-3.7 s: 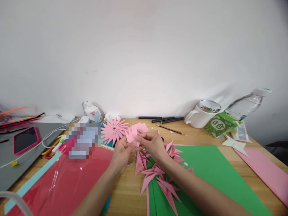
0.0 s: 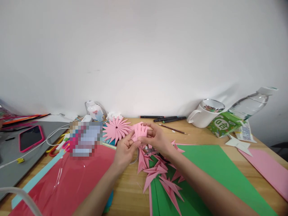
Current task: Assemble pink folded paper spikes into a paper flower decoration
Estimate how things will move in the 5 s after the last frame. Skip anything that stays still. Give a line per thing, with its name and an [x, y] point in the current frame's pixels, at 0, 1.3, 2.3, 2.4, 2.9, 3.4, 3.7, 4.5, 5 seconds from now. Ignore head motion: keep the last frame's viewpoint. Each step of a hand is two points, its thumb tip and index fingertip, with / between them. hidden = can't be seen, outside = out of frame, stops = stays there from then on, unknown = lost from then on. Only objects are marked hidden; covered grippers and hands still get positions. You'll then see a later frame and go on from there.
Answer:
partly assembled pink paper flower: [140, 132] [132, 131] [139, 136] [138, 136] [138, 134] stops
left hand: [142, 140]/[138, 131] [136, 135]/[130, 129] [137, 143]/[139, 135] [137, 143]/[139, 135] [138, 141]/[140, 137] [138, 143]/[139, 134] [139, 145]/[140, 139] [138, 146]/[142, 139] [136, 144]/[141, 141]
right hand: [138, 139]/[141, 126] [148, 148]/[148, 151] [141, 137]/[148, 120] [141, 138]/[147, 120] [143, 132]/[150, 116] [144, 137]/[151, 117] [144, 136]/[151, 118] [146, 137]/[151, 118] [147, 128]/[149, 124]

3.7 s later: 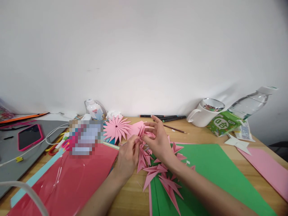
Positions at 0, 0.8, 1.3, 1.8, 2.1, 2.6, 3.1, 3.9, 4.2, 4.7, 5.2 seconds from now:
left hand: [139, 144]/[140, 138] [138, 144]/[142, 138] [136, 143]/[141, 140] [136, 143]/[140, 144] [137, 144]/[141, 145] [137, 146]/[141, 144] [136, 147]/[142, 137] [136, 148]/[142, 137] [136, 148]/[142, 138] [134, 146]/[138, 135] [134, 146]/[138, 136]
right hand: [144, 135]/[151, 117] [146, 136]/[151, 117] [147, 127]/[149, 123] [143, 136]/[141, 139] [144, 135]/[143, 138] [144, 136]/[141, 138] [149, 138]/[141, 137] [146, 136]/[144, 141] [145, 137]/[142, 141] [146, 143]/[137, 132] [142, 135]/[142, 122]

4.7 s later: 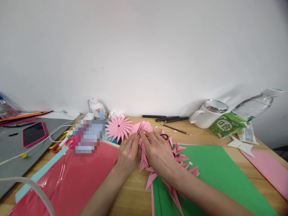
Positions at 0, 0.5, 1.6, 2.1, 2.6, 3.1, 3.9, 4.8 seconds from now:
partly assembled pink paper flower: [140, 130] [141, 130] [146, 132] [145, 131] [147, 136] [149, 140] [147, 140] [146, 137]
left hand: [137, 145]/[141, 134] [137, 145]/[142, 136] [141, 149]/[146, 140] [139, 146]/[144, 138] [143, 146]/[148, 142] [145, 149]/[149, 149] [144, 149]/[149, 148] [142, 147]/[145, 150]
right hand: [149, 142]/[140, 131] [146, 135]/[146, 121] [148, 137]/[146, 126] [147, 136]/[147, 124] [154, 131]/[148, 125] [152, 140]/[149, 141] [152, 139]/[147, 138] [147, 139]/[148, 141]

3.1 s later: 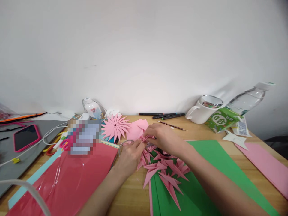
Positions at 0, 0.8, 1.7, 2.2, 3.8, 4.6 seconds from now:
left hand: [142, 147]/[146, 147] [141, 148]/[146, 147] [139, 145]/[142, 149] [140, 143]/[144, 142] [145, 143]/[139, 126] [147, 143]/[141, 126]
right hand: [148, 138]/[145, 140] [148, 137]/[144, 137] [143, 138]/[144, 139] [153, 126]/[155, 131] [145, 141]/[144, 129] [145, 140]/[145, 133]

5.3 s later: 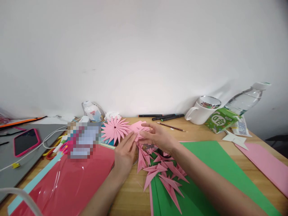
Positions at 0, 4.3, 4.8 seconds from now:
partly assembled pink paper flower: [140, 132] [130, 131] [126, 133]
left hand: [134, 141]/[139, 134] [137, 138]/[131, 138] [133, 136]/[129, 134]

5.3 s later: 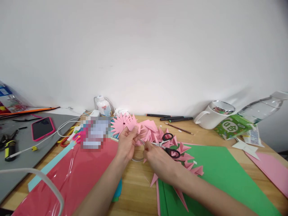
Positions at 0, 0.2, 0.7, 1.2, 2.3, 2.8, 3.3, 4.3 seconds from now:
partly assembled pink paper flower: [132, 124] [131, 124] [132, 124] [132, 124] [144, 128] stops
left hand: [141, 127]/[137, 127] [140, 126]/[137, 128] [140, 126]/[138, 125] [141, 127]/[138, 126] [149, 133]/[147, 130] [151, 134]/[148, 131] stops
right hand: [154, 159]/[148, 160] [154, 149]/[147, 152] [148, 153]/[149, 157] [153, 156]/[154, 154] [155, 129]/[156, 133] [152, 132]/[155, 133] [152, 132]/[153, 127] [152, 131]/[150, 125]

